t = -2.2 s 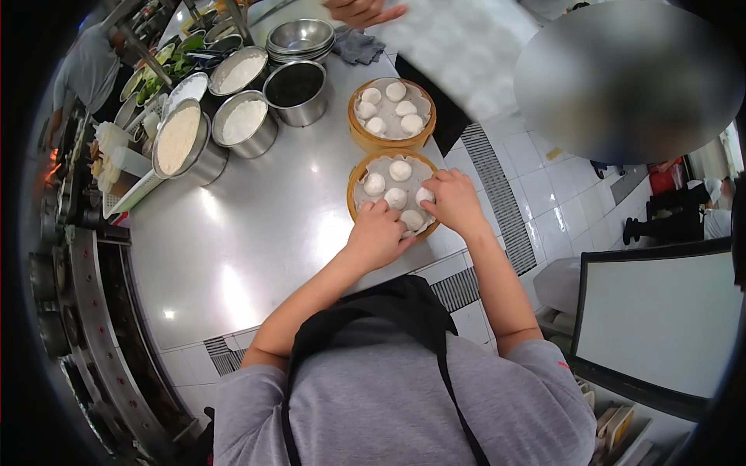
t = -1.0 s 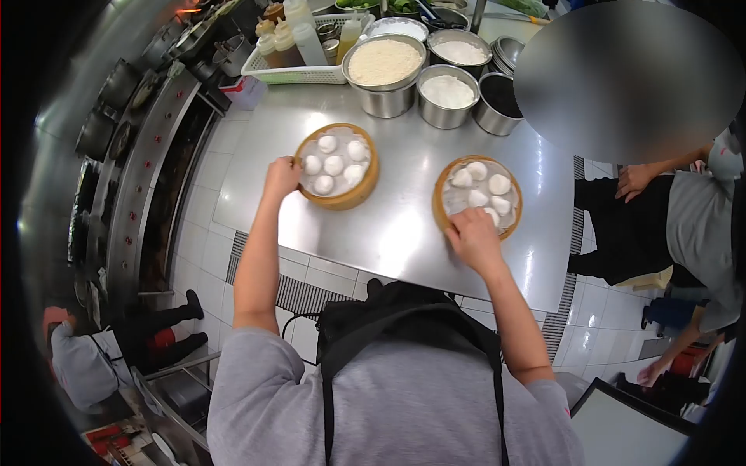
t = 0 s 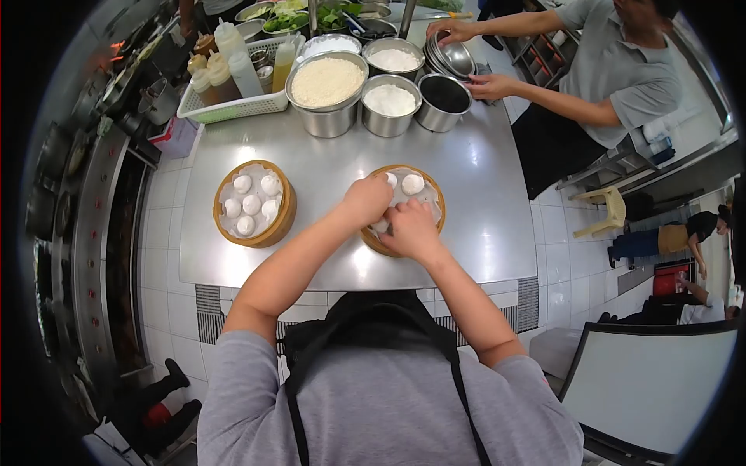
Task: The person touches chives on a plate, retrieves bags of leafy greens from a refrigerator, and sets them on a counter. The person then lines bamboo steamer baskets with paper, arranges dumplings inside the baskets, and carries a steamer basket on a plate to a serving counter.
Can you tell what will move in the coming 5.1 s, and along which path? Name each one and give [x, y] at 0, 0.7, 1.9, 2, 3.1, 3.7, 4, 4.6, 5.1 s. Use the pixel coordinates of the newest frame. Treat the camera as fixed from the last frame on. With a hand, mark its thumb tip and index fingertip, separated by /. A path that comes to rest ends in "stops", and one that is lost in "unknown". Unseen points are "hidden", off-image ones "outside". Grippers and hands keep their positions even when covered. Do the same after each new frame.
left hand: [375, 203]/[379, 197] [375, 221]/[381, 200] [395, 187]/[393, 173] [394, 189]/[391, 173] [418, 238]/[405, 229] [407, 241]/[406, 235] [384, 222]/[383, 214] [394, 184]/[401, 174] [392, 200]/[399, 188]
right hand: [386, 230]/[391, 215] [403, 209]/[402, 198] [422, 191]/[416, 182] [417, 190]/[414, 182] [426, 221]/[419, 209] [429, 221]/[426, 213] [407, 233]/[409, 222] [425, 195]/[424, 182] [421, 205]/[421, 194]

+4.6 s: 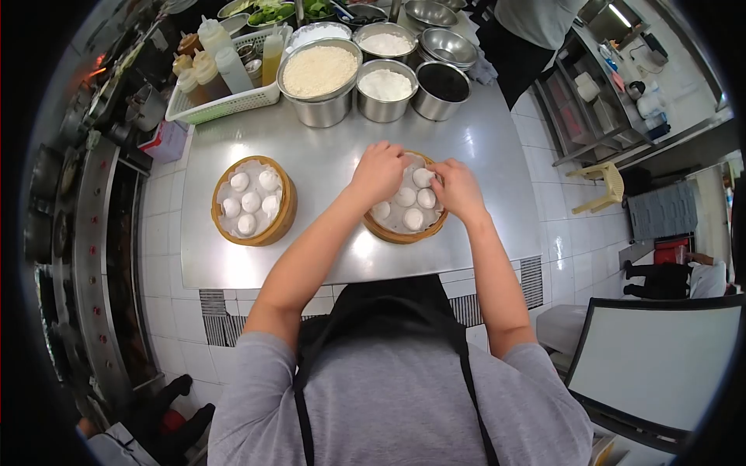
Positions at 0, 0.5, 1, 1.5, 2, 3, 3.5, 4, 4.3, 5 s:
bamboo steamer basket of white dumplings: [254, 200] [254, 200] [254, 200] [257, 199] [257, 214] outside outside outside outside outside
bamboo steamer basket of white dumplings: [404, 198] [404, 198] [404, 198] [400, 194] [389, 191] [251, 446] outside outside outside outside
left hand: [397, 171]/[403, 160] [396, 187]/[402, 173] [368, 183]/[371, 172] [230, 224]/[213, 227] [238, 249]/[235, 247] outside outside outside outside outside
right hand: [429, 179]/[427, 166] [426, 190]/[425, 178] [420, 217]/[418, 205] [433, 173]/[433, 175] [411, 169]/[414, 169] [234, 440]/[240, 433] outside outside outside outside

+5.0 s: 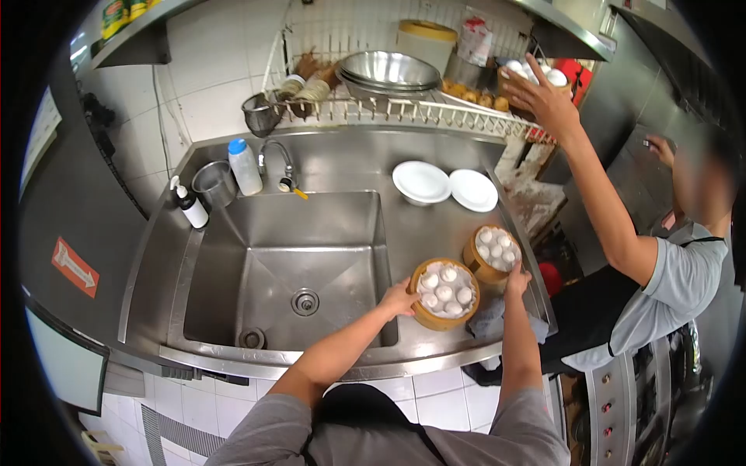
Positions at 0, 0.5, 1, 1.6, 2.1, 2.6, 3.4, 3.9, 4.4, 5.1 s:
stainless steel mixing bowl: [390, 69] [390, 69] [375, 54] [392, 29] [406, 30] [231, 131] hidden hidden hidden hidden
white plate with dark steamer of three dumplings: hidden hidden hidden hidden hidden hidden hidden [543, 357] [543, 357] [515, 337]
left hand: [421, 290]/[413, 278] [315, 321]/[317, 309] [243, 367]/[243, 355] [225, 412]/[221, 401] [227, 428]/[223, 416] [209, 458]/[205, 446] unknown
right hand: [515, 261]/[517, 271] [408, 102]/[413, 90] [372, 38]/[397, 48] [446, 20]/[429, 42] [427, 59]/[440, 43] [315, 78]/[326, 73] unknown

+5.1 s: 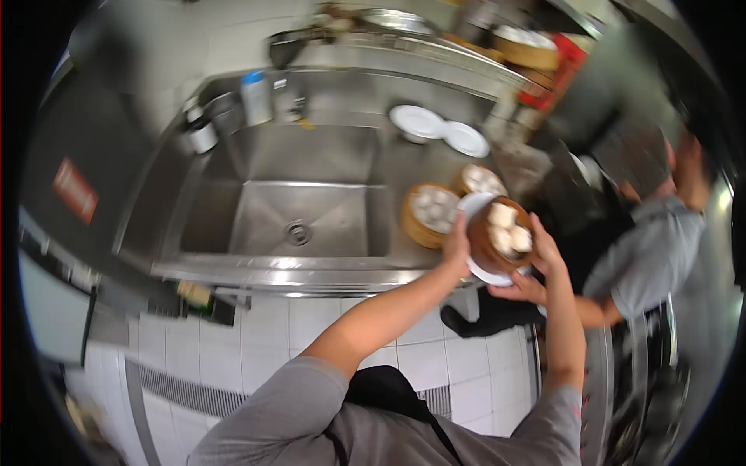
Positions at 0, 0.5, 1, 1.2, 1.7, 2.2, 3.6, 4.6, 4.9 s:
white plate with dark steamer of three dumplings: [499, 236] [254, 275] outside hidden hidden hidden hidden hidden hidden
left hand: [458, 210]/[475, 214] [209, 277]/[234, 259] unknown
right hand: [534, 211]/[515, 216] [301, 189]/[293, 187] [118, 424]/[121, 423] [113, 453]/[118, 457] unknown

